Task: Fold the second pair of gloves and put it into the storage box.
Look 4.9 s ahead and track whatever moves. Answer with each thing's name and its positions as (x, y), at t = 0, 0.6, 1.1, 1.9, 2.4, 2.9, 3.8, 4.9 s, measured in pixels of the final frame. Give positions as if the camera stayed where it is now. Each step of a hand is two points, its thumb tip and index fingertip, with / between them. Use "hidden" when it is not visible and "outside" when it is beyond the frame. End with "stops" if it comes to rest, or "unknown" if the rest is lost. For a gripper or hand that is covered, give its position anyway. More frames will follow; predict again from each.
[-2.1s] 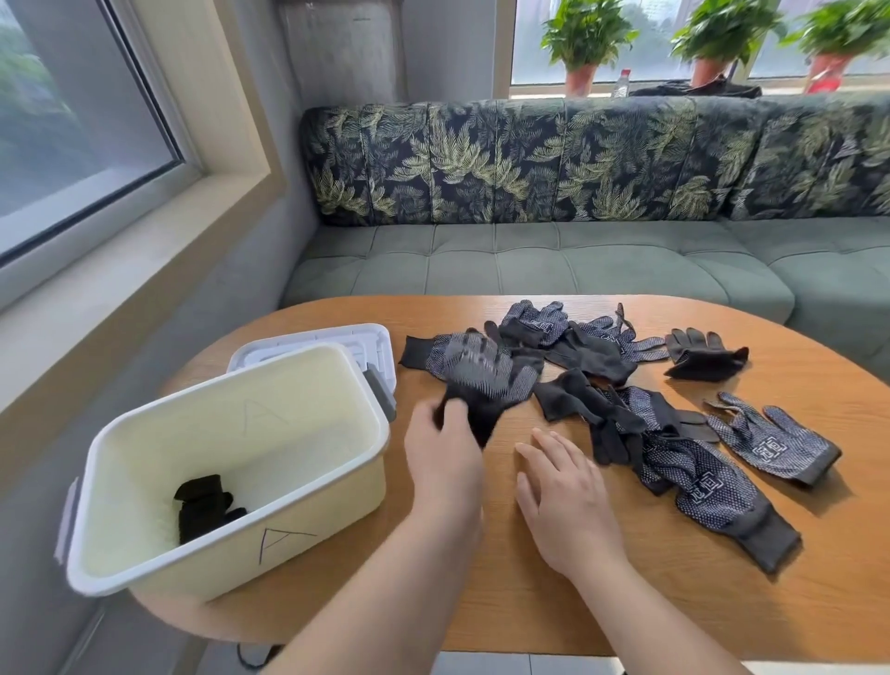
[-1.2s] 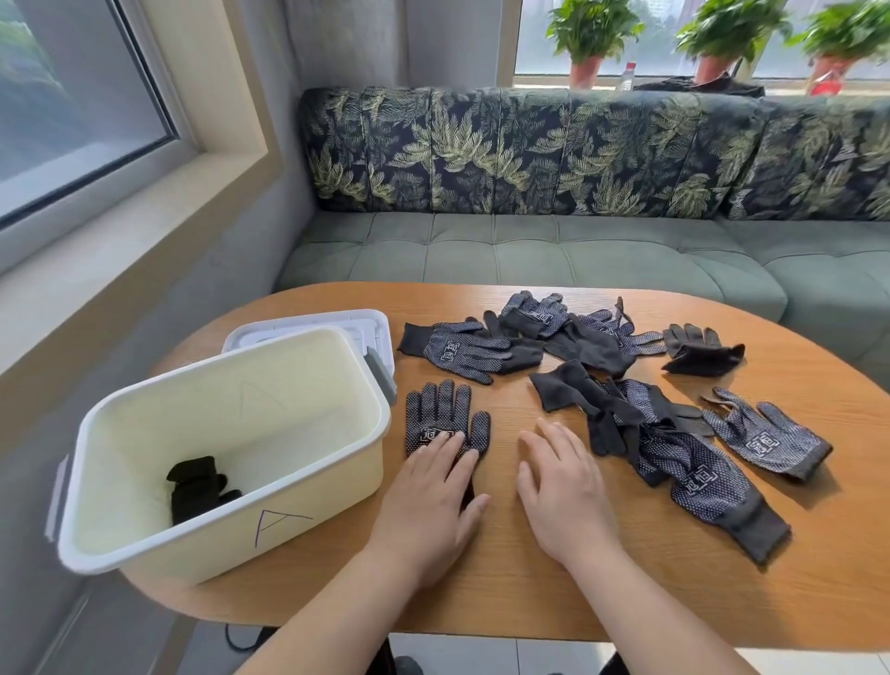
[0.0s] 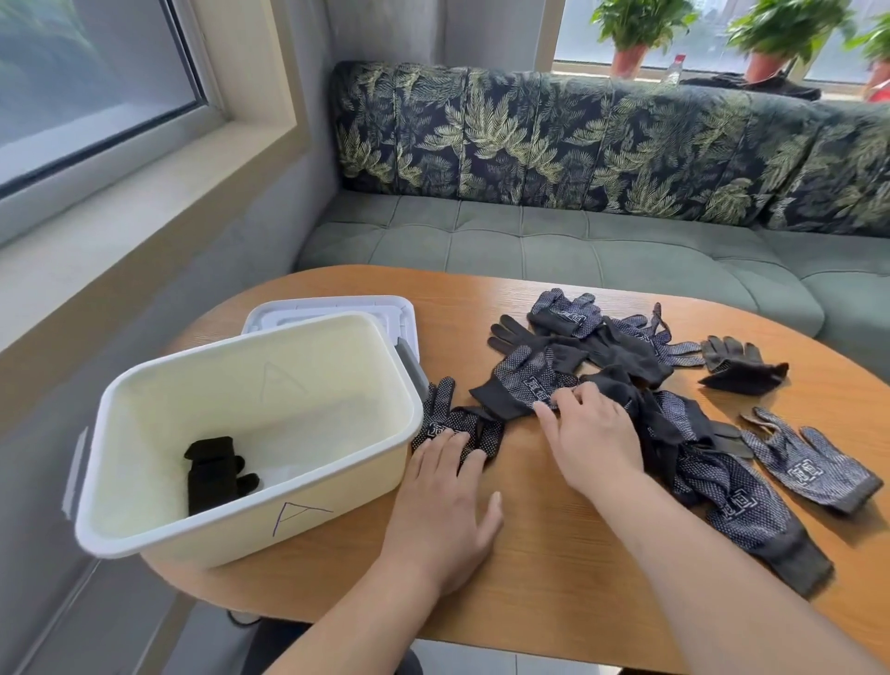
black dotted work glove: (453, 429) (467, 456) (459, 462) (459, 462) (459, 462) (459, 462) (457, 468) (623, 511)
black dotted work glove: (528, 380) (546, 415) (596, 380) (566, 479) (566, 483) (566, 483) (560, 499) (522, 494)
left hand: (496, 495)/(480, 457) (493, 494)/(481, 487) (508, 498)/(495, 434) (503, 499)/(499, 445) (501, 534)/(491, 467) (491, 536)/(487, 499) (481, 484)/(480, 481) (507, 538)/(494, 490)
right hand: (540, 406)/(559, 412) (553, 454)/(552, 448) (630, 337)/(621, 331) (529, 498)/(529, 451) (526, 539)/(525, 484) (542, 544)/(535, 510) (536, 551)/(526, 526) (675, 498)/(654, 509)

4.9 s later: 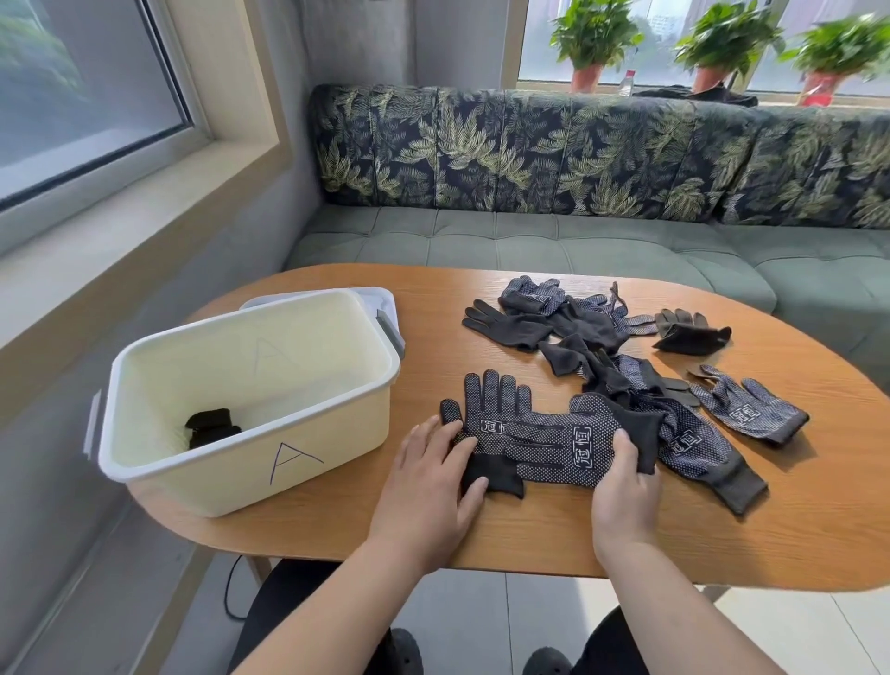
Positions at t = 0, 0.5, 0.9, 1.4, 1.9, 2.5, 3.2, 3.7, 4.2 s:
black dotted work glove: (581, 445) (544, 413) (535, 334) (495, 399) (491, 413) (492, 420) (491, 419) (487, 422) (483, 417)
black dotted work glove: (489, 429) (480, 431) (478, 431) (478, 431) (473, 435) (485, 433) (483, 431) (477, 430) (471, 422)
left hand: (482, 477)/(470, 442) (480, 489)/(486, 471) (476, 490)/(483, 476) (477, 488)/(484, 472) (476, 486)/(475, 488) (479, 485)/(472, 489) (469, 490)/(461, 481) (478, 492)/(475, 476) (477, 489)/(465, 481)
right hand: (625, 431)/(609, 444) (557, 395)/(560, 404) (541, 305)/(542, 293) (506, 438)/(502, 425) (499, 455)/(496, 442) (499, 474)/(484, 459) (494, 476)/(484, 465) (488, 434)/(482, 411) (456, 409)/(475, 374)

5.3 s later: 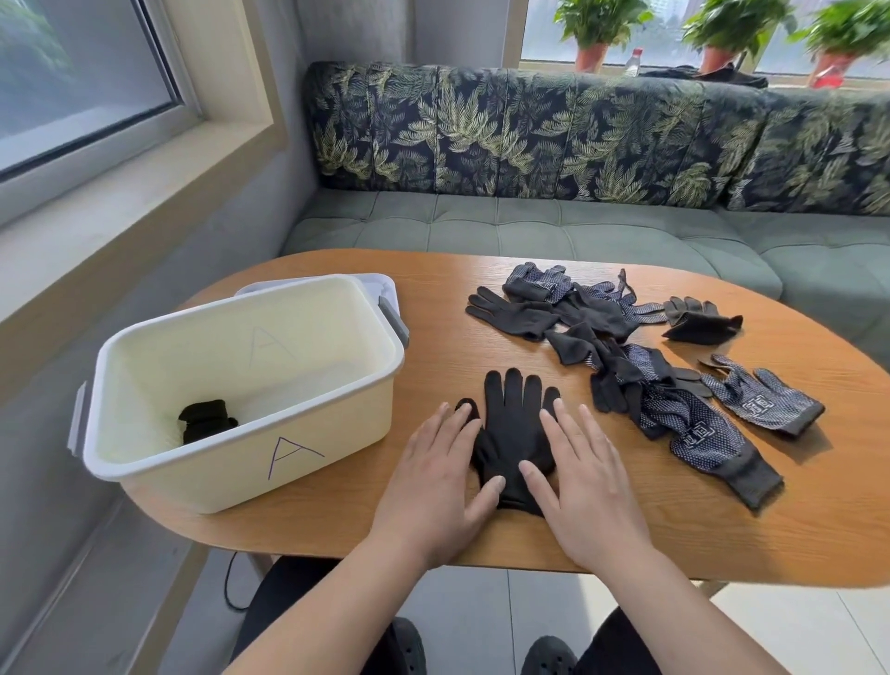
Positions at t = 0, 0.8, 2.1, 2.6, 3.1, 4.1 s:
black dotted work glove: (512, 438) (505, 421) (508, 438) (505, 434) (504, 434) (507, 443)
black dotted work glove: (512, 448) (505, 431) (508, 444) stops
left hand: (503, 474)/(483, 414) (496, 484)/(493, 468) (486, 470)/(484, 457) (486, 471)/(483, 455) (480, 475)/(483, 454) (488, 472)/(479, 435)
right hand: (529, 459)/(549, 406) (528, 484)/(530, 473) (538, 476)/(536, 466) (527, 487)/(526, 458) (537, 482)/(528, 459) (532, 471)/(526, 441)

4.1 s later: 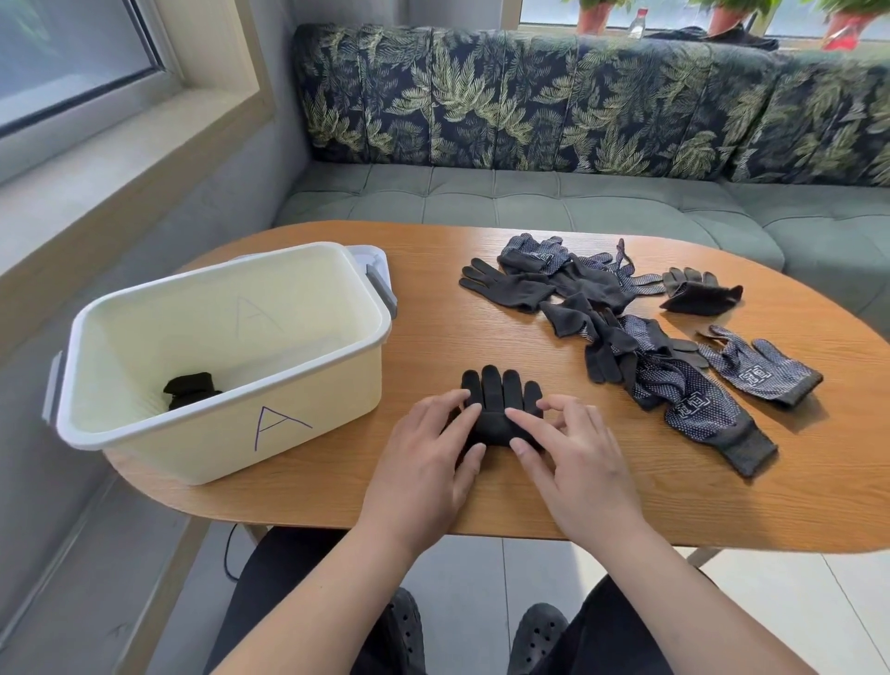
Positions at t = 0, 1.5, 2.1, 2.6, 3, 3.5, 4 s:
black dotted work glove: (498, 413) (495, 433) (504, 423) (499, 419) (493, 420) (501, 431) (506, 423)
left hand: (478, 442)/(470, 406) (465, 428)/(463, 405) (495, 460)/(487, 417) (499, 462)/(486, 407) (485, 448)/(478, 402) (468, 429)/(465, 425) (509, 416)/(487, 398)
right hand: (524, 441)/(518, 411) (536, 436)/(534, 409) (547, 430)/(542, 402) (524, 448)/(515, 410) (519, 448)/(511, 402) (537, 431)/(524, 408) (533, 438)/(527, 416)

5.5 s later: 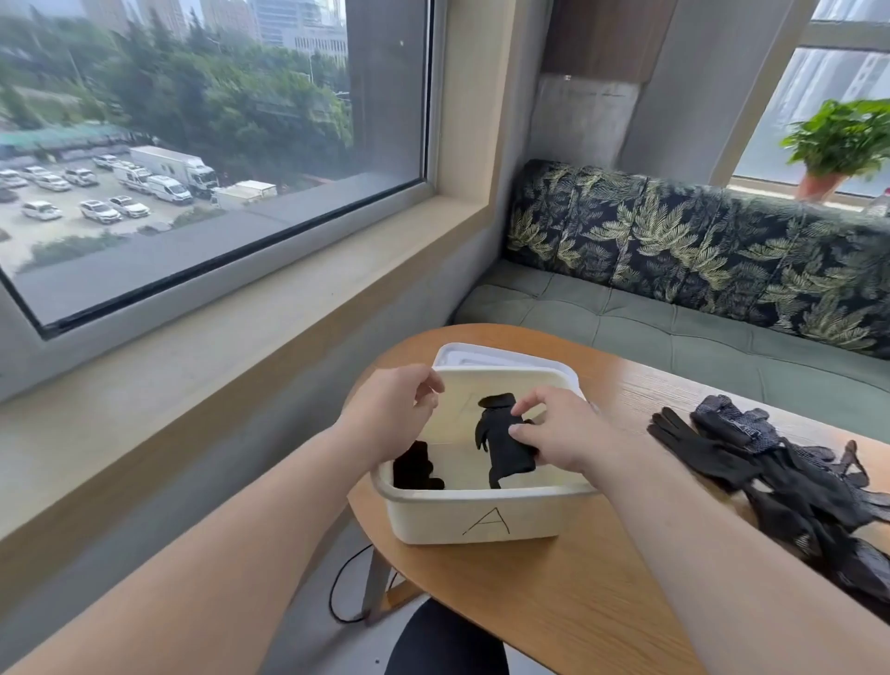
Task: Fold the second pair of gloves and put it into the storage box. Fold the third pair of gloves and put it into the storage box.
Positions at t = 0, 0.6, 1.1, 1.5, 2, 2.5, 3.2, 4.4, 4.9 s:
black dotted work glove: (505, 440) (461, 467) (449, 473) (450, 472) (463, 468) stops
black dotted work glove: (505, 440) (461, 467) (449, 473) (450, 472) (463, 468) stops
black dotted work glove: (855, 564) (855, 564) (855, 564) (855, 564) (855, 564) (855, 564) (855, 564) outside (802, 603)
left hand: (432, 391)/(441, 389) (426, 395)/(444, 394) (428, 398)/(441, 396) (428, 401)/(441, 400) (431, 408)/(446, 409) (561, 407)/(572, 402) (736, 570)/(745, 547) (733, 613)/(740, 562) (737, 641)/(747, 623)
right hand: (512, 428)/(514, 416) (471, 474)/(473, 458) (457, 466)/(446, 443) (469, 461)/(449, 463) (494, 458)/(470, 465) (611, 421)/(578, 419) (772, 592)/(750, 563) (783, 625)/(799, 593) (806, 629)/(797, 601)

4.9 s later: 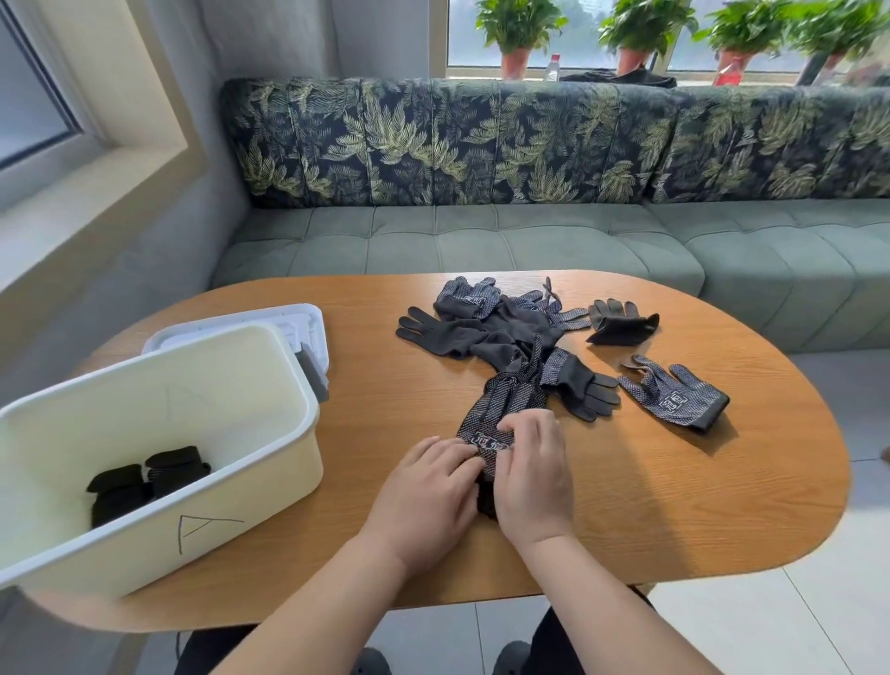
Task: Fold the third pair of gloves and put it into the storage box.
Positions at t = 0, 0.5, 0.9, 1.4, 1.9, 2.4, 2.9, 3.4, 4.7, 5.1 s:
black dotted work glove: (495, 434) (420, 424) (386, 410) stops
black dotted work glove: (526, 373) (508, 393) (501, 382) (461, 401) (500, 390) (519, 373) stops
black dotted work glove: (442, 334) (442, 334) (442, 334) (442, 334) (442, 334) (442, 334) (442, 334) (415, 319) (459, 429) (449, 427)
left hand: (471, 488)/(479, 467) (421, 471)/(426, 444) (438, 470)/(438, 437) (437, 471)/(433, 443) (428, 468)/(419, 439) (432, 467)/(421, 437) (433, 469)/(420, 438) (435, 467)/(420, 438) (424, 461)/(420, 428) (423, 461)/(408, 428)
right hand: (513, 449)/(506, 430) (491, 446)/(493, 427) (486, 438)/(503, 420) (476, 449)/(484, 447) (522, 428)/(542, 435) (465, 422)/(472, 401) (440, 388)/(453, 358) (438, 309)/(430, 292) (498, 399)/(514, 384) (447, 437)/(449, 404)

